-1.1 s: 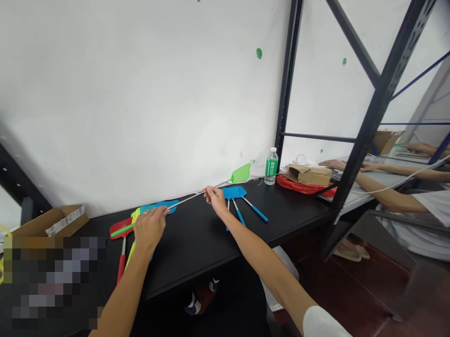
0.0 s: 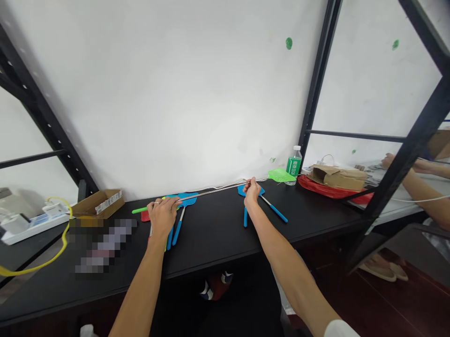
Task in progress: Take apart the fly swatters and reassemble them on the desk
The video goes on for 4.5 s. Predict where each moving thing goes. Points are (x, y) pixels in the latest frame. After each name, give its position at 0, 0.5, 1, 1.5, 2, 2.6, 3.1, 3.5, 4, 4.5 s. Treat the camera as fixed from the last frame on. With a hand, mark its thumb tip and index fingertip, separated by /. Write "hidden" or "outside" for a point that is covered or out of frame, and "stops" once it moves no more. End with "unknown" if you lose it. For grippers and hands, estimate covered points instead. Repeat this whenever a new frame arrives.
green telescopic fly swatter: (214, 191) (214, 187) (196, 193) (194, 195) (188, 197) (184, 197) (184, 200) (182, 201) (177, 208) (178, 205)
left hand: (179, 202)/(179, 199) (188, 201)/(189, 203) (160, 196)/(166, 207) (150, 199)/(152, 208) (149, 198)/(154, 208) (151, 199)/(154, 208) (151, 204)/(154, 210) (147, 202)/(153, 209) (124, 211)/(139, 214) (133, 208)/(142, 212)
right hand: (255, 175)/(248, 182) (252, 175)/(245, 181) (243, 175)/(237, 182) (253, 175)/(247, 183) (249, 175)/(242, 181) (246, 176)/(240, 183) (247, 176)/(240, 183) (247, 178)/(241, 183) (264, 185)/(254, 182) (260, 183)/(251, 180)

